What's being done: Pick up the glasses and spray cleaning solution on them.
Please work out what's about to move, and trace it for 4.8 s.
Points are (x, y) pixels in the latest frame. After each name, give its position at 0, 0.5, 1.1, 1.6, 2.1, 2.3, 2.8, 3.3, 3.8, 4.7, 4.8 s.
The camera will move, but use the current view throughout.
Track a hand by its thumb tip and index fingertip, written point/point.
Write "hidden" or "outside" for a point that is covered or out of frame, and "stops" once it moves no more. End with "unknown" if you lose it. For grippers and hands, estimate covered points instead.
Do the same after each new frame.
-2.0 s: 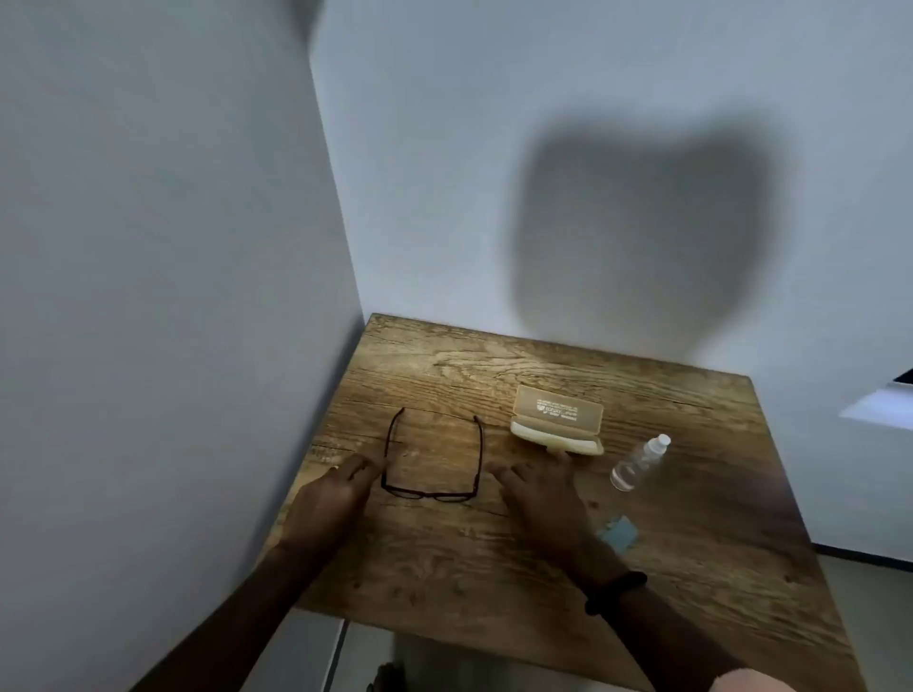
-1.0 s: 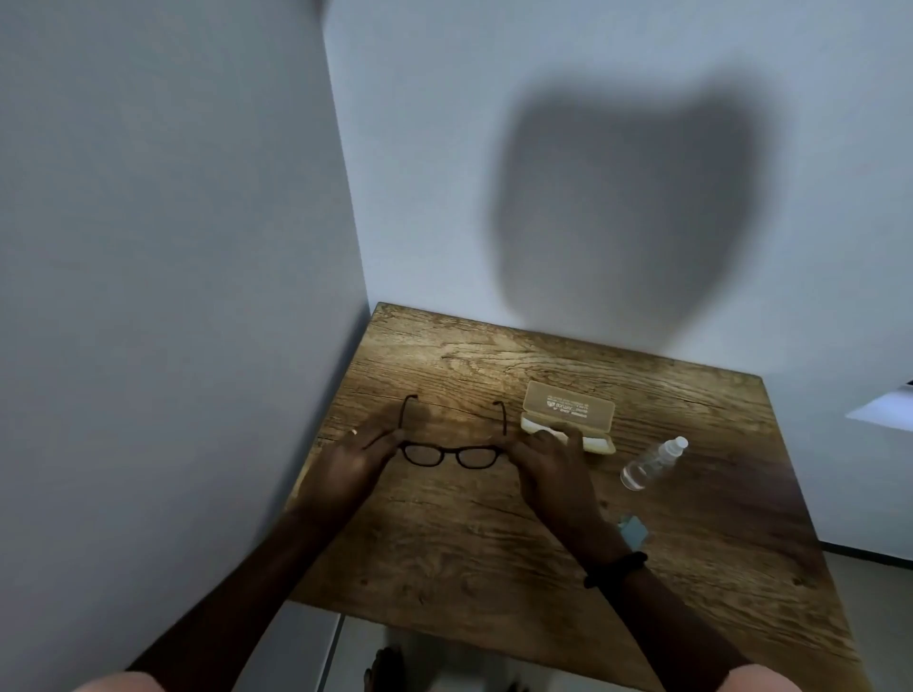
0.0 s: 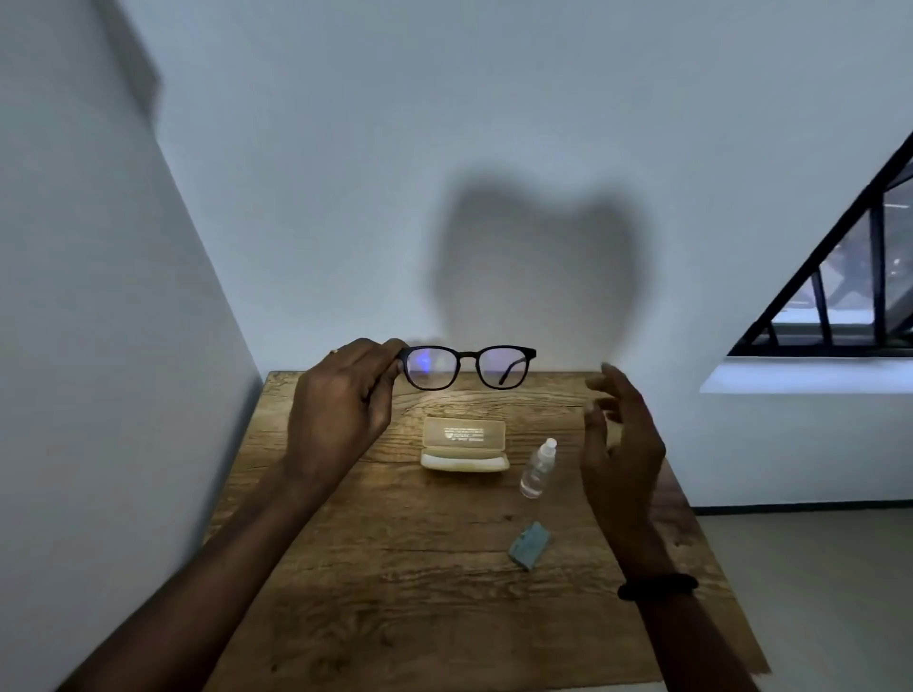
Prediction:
black-framed glasses: (468, 361) (460, 356) (447, 372) (459, 379) (471, 388) (468, 389) (461, 392) (449, 388) (450, 389) (450, 410) (448, 409)
small clear spray bottle: (538, 469) (538, 469) (536, 462) (585, 430) (515, 458) (489, 462) (479, 469) (562, 465) (554, 469) (482, 426) (481, 420)
left hand: (387, 360)/(403, 352) (384, 354)/(396, 351) (373, 374)/(384, 369) (383, 387)/(398, 374) (397, 394)/(408, 378) (394, 394)/(407, 378) (388, 398)/(398, 379) (373, 397)/(385, 378) (374, 397)/(387, 382) (410, 413)/(415, 391) (406, 413)/(411, 391)
right hand: (591, 405)/(604, 369) (516, 482)/(549, 438) (520, 479)/(542, 428) (564, 429)/(601, 367) (485, 462)/(499, 395) (466, 470)/(468, 408) (455, 481)/(456, 417) (528, 470)/(547, 403) (517, 473)/(542, 406) (489, 426)/(485, 414) (485, 426)/(480, 401)

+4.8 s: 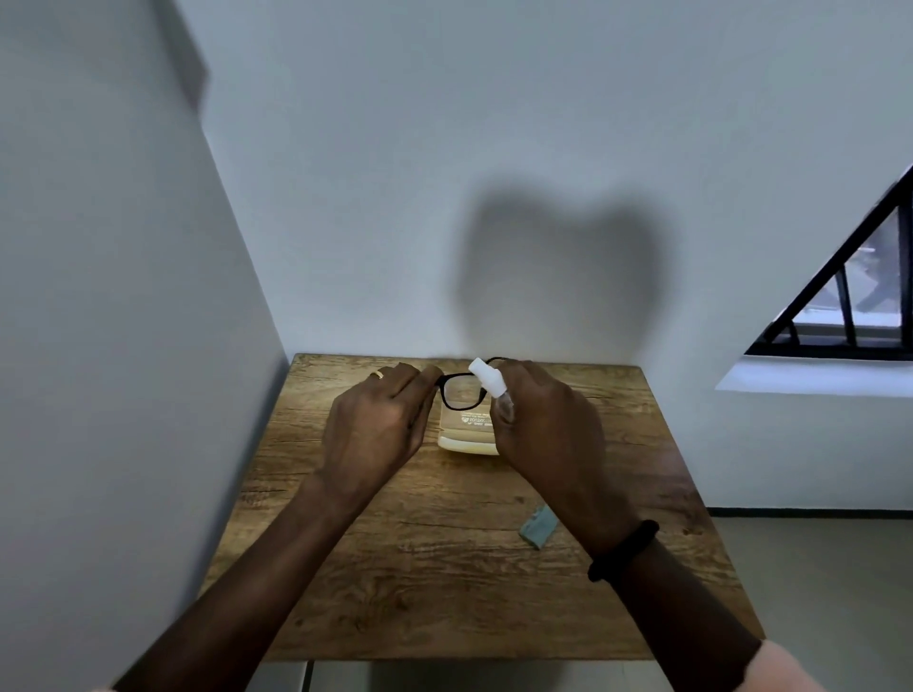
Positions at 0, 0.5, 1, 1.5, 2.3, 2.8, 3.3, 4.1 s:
black-framed glasses: (468, 385) (465, 372) (496, 354) (495, 362) (480, 343) (480, 351) stops
small clear spray bottle: (499, 397) (517, 371) (566, 360) (576, 374) (505, 421) (491, 409) (485, 406) (552, 364)
left hand: (429, 387)/(434, 368) (432, 389)/(437, 355) (488, 387)/(499, 381) (470, 371)/(482, 367) (404, 341)/(418, 329) stops
right hand: (503, 402)/(498, 378) (522, 389)/(521, 378) (510, 361)/(517, 355) (497, 368)/(512, 363) (457, 440)/(469, 367) (458, 415)/(468, 360) (460, 413)/(471, 357) (513, 420)/(533, 363)

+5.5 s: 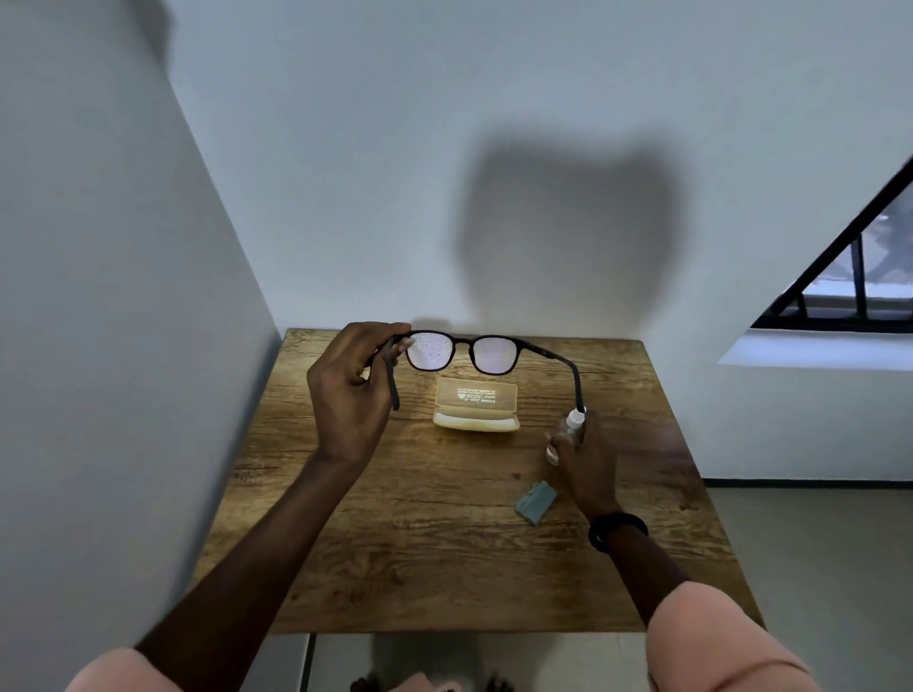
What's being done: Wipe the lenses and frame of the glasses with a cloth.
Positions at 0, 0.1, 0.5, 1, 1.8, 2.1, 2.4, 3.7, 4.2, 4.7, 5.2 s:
black-framed glasses: (462, 347) (463, 351) (457, 354) (454, 358) (471, 362) (443, 380) (435, 378) (439, 376) (447, 383) (442, 384) (495, 360)
small blue cleaning cloth: (535, 502) (535, 502) (535, 502) (529, 500) (447, 404) (440, 366) (425, 368) (422, 409) (420, 388) (429, 406) (412, 385)
left hand: (385, 338)/(401, 326) (387, 340)/(402, 330) (379, 347)/(395, 334) (382, 349)/(391, 342) (384, 368)/(403, 353) (394, 367)/(410, 354) (386, 364)/(407, 351) (377, 377)/(397, 363) (384, 375)/(403, 361) (385, 382)/(401, 373) (399, 384)/(411, 383)
right hand: (551, 432)/(566, 430) (546, 438)/(566, 425) (550, 504)/(548, 491) (531, 499)/(535, 494) (459, 415)/(473, 375) (454, 373)/(456, 362) (432, 374)/(427, 363) (430, 406)/(425, 395) (434, 383)/(433, 376) (449, 395)/(440, 387) (429, 388)/(420, 361)

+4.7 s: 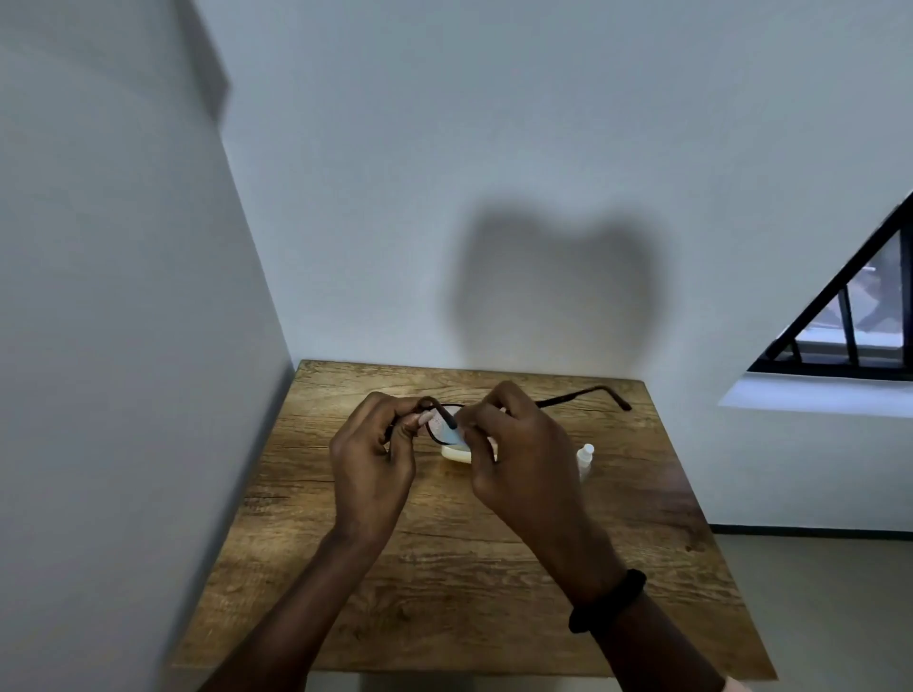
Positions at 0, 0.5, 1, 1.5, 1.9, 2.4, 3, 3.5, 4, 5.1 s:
black-framed glasses: (459, 415) (510, 394) (496, 388) (505, 381) (467, 411) (484, 396) (468, 386) (479, 388) (467, 404) (463, 413)
small blue cleaning cloth: (452, 434) (439, 413) (447, 422) (466, 411) (481, 375) (518, 364) (486, 383) (458, 415) (528, 349) (488, 424)
left hand: (406, 412)/(421, 404) (419, 414)/(430, 413) (426, 427)/(430, 437) (440, 421)/(446, 418) (439, 422)/(442, 411) (443, 423)/(445, 407) (436, 416)/(435, 410) (439, 431)/(439, 432) (437, 438)/(433, 435) (413, 422)/(418, 406)
right hand: (466, 425)/(457, 418) (449, 418)/(442, 392) (447, 427)/(449, 401) (456, 409)/(463, 401) (478, 374)/(479, 367) (519, 366)/(520, 352) (485, 389)/(494, 370) (447, 420)/(453, 405) (524, 358)/(526, 343) (483, 429)/(480, 419)

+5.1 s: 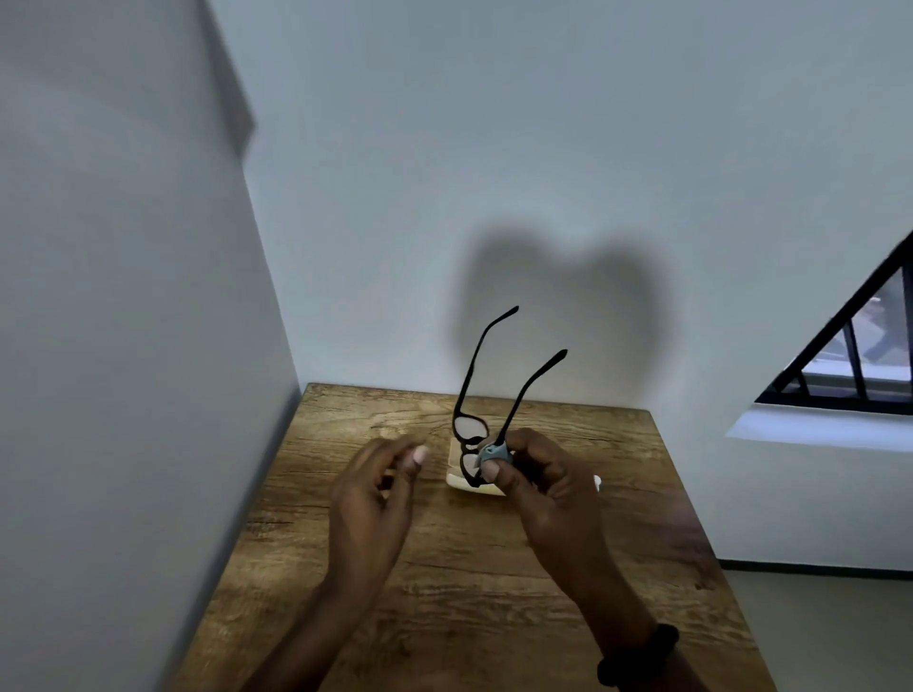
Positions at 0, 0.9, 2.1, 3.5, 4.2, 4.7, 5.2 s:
black-framed glasses: (471, 444) (435, 436) (472, 440) (458, 437) (468, 450) (462, 456) (446, 464)
small blue cleaning cloth: (495, 455) (540, 444) (484, 435) (495, 416) (505, 436) (571, 400) (496, 436)
left hand: (420, 450)/(425, 434) (382, 413)/(383, 411) (455, 458)/(449, 438) (440, 443)/(433, 434) (453, 458)/(449, 438) (427, 455)/(434, 433) (400, 427)/(398, 428)
right hand: (490, 460)/(487, 449) (539, 451)/(532, 437) (468, 442)/(462, 438) (488, 433)/(482, 414) (483, 443)/(474, 435) (582, 392)/(551, 391) (481, 446)/(491, 408)

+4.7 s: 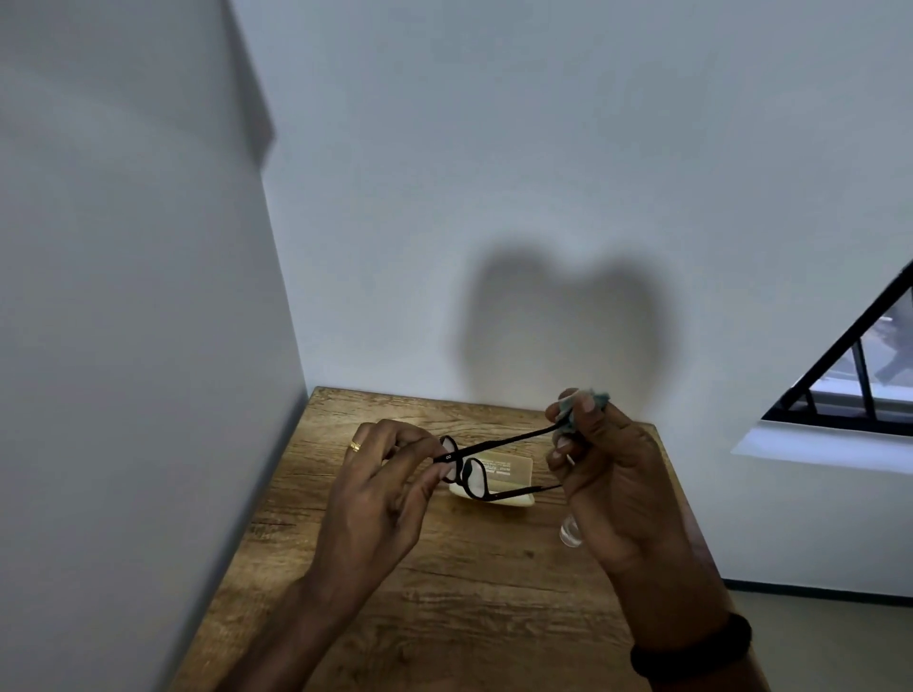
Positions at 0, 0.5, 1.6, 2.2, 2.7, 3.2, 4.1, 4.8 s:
black-framed glasses: (468, 462) (453, 469) (470, 478) (483, 468) (461, 455) (448, 476) (442, 473) (462, 439)
small blue cleaning cloth: (578, 410) (503, 444) (486, 472) (503, 439) (473, 454) (445, 472) (445, 478) (565, 456)
left hand: (433, 460)/(441, 438) (408, 432)/(406, 432) (405, 464)/(438, 452) (398, 464)/(418, 446) (404, 455)/(412, 441) (410, 471)/(428, 450) (405, 467)/(424, 446) (386, 439)/(393, 427)
right hand: (589, 402)/(558, 401) (488, 453)/(498, 416) (487, 489)/(485, 478) (489, 447)/(503, 417) (483, 464)/(476, 435) (445, 476)/(448, 460) (443, 476)/(447, 461) (553, 460)/(559, 443)

